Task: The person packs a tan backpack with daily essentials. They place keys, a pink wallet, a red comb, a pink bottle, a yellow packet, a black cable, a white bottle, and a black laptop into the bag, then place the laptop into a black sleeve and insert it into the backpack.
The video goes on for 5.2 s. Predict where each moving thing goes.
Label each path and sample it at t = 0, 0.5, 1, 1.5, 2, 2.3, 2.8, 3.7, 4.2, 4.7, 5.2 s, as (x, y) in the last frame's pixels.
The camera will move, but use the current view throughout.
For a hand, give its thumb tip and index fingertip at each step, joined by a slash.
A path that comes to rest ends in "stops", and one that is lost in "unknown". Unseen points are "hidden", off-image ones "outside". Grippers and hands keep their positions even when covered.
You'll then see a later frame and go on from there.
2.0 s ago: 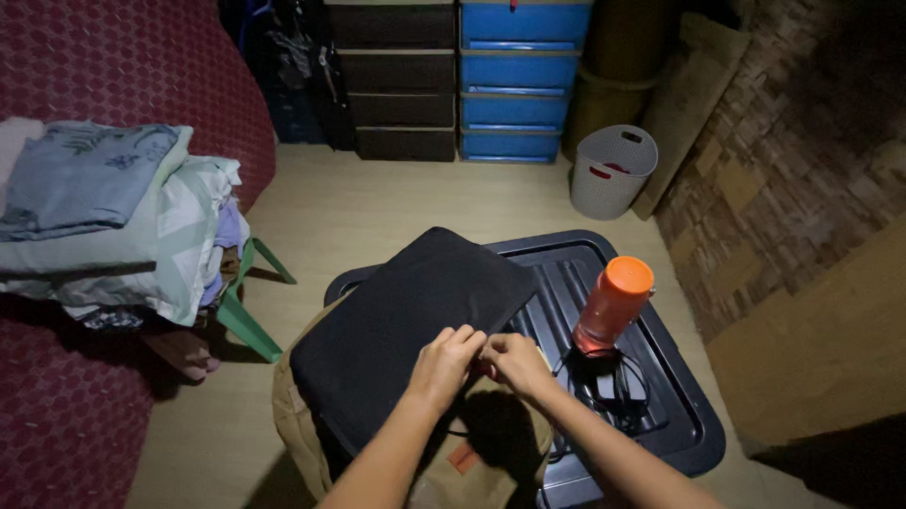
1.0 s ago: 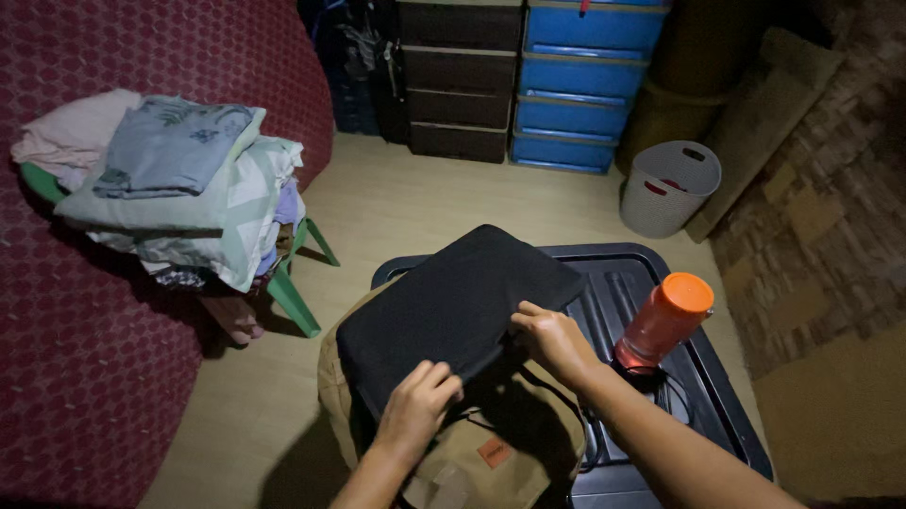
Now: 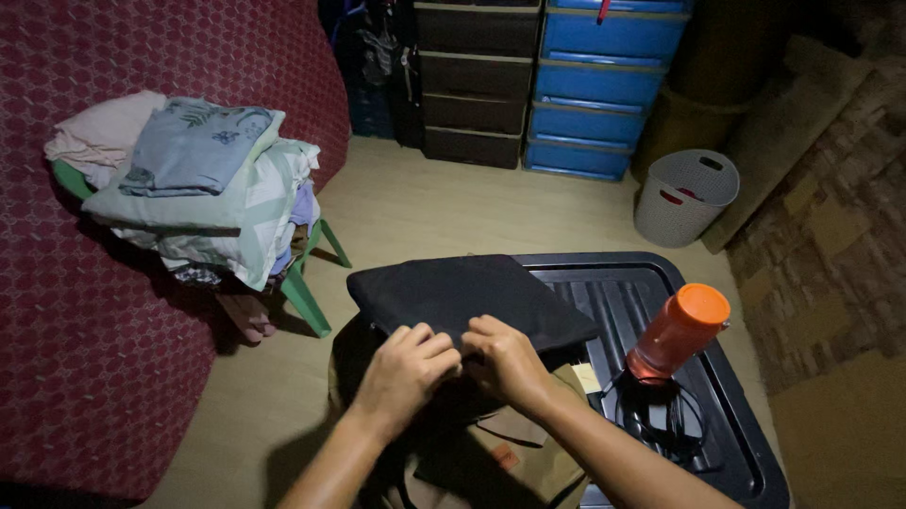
black laptop sleeve: (467, 300) (467, 302) (469, 302) (474, 308) (478, 310) (477, 311) (494, 319) (542, 315) (561, 395) (564, 434) (529, 462)
tan backpack: (460, 431) (460, 431) (460, 431) (460, 431) (460, 431) (460, 431) (460, 431) (460, 431) (399, 368) (433, 379) (499, 406)
left hand: (453, 369)/(451, 366) (349, 349)/(350, 349) (443, 373)/(414, 365) (437, 355)/(436, 359) (414, 352)/(414, 353) (440, 332)/(445, 335) (480, 339)/(472, 333) (433, 399)/(427, 392) (417, 306)/(410, 306) (392, 286)/(378, 294) (401, 262)/(388, 274)
right hand: (471, 368)/(472, 353) (484, 361)/(483, 341) (492, 361)/(497, 348) (457, 375)/(466, 352) (443, 376)/(460, 359) (449, 393)/(463, 378) (535, 338)/(523, 345) (629, 331)/(608, 344) (672, 421)/(657, 424) (678, 470)/(667, 454) outside/(642, 487)

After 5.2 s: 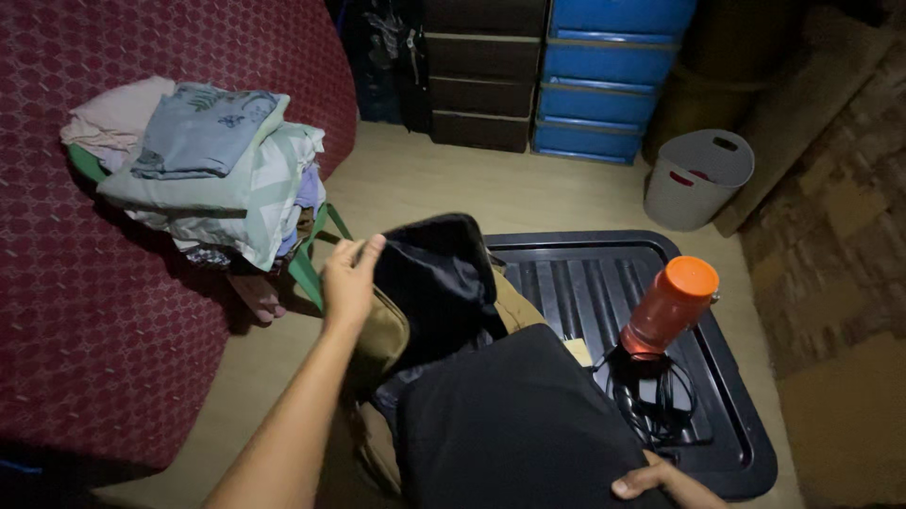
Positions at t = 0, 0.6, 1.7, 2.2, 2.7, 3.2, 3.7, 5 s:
black laptop sleeve: (517, 438) (469, 423) (483, 400) (486, 402) (482, 411) (482, 420) (482, 406) (486, 395)
tan backpack: (418, 339) (373, 317) (348, 273) (384, 292) (361, 320) (367, 335) (356, 348) (366, 329)
left hand: (383, 238)/(372, 250) (393, 212)/(386, 229) (422, 254)/(420, 269) (465, 262)/(461, 276) (418, 247)/(424, 259) (403, 246)/(417, 251) (419, 258)/(422, 276) (470, 311)/(476, 317)
right hand: (635, 487)/(627, 465) (582, 479)/(576, 461) (540, 374)/(535, 384) (518, 356)/(514, 369) (531, 366)/(543, 387) (549, 425)/(554, 433) (518, 449)/(521, 459) (507, 461)/(498, 416)

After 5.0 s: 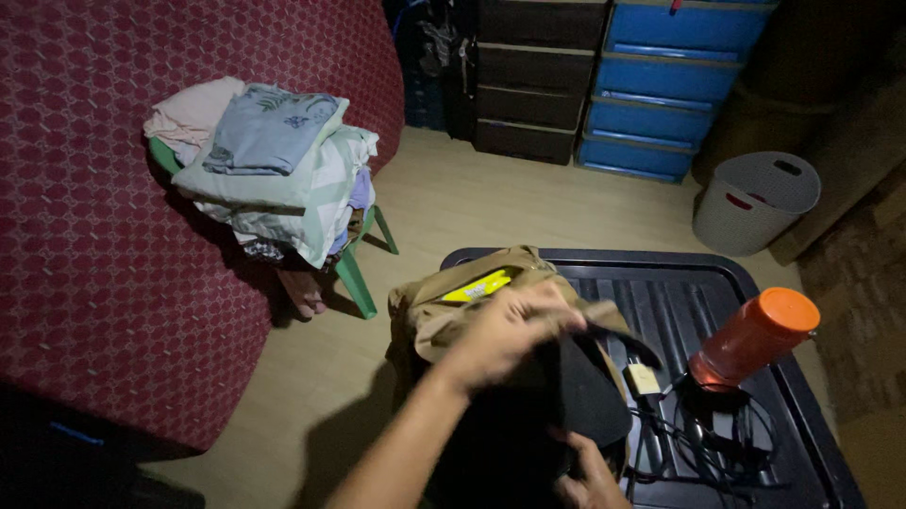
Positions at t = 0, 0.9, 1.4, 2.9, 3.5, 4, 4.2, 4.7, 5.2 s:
black laptop sleeve: (545, 407) (584, 423) hidden hidden hidden hidden hidden hidden hidden
tan backpack: (481, 336) (512, 349) (510, 363) (514, 350) stops
cream charger with black cable: (644, 380) (644, 380) (644, 380) (659, 381) (651, 380) (660, 402) (676, 376) (670, 234) (538, 351)
left hand: (575, 324)/(577, 331) (593, 404)/(581, 417) (564, 460)/(551, 449) (668, 443)/(664, 446) (670, 422)/(670, 388) (678, 425)/(663, 395) (706, 392)/(663, 358) (712, 251)/(659, 210) (546, 332)/(544, 334)
right hand: (567, 477)/(558, 429) (557, 429)/(547, 414) (605, 413)/(584, 408) (770, 459)/(769, 463) (785, 478)/(791, 471) (766, 479)/(773, 471) (763, 464)/(768, 450) (746, 374)/(720, 375) outside

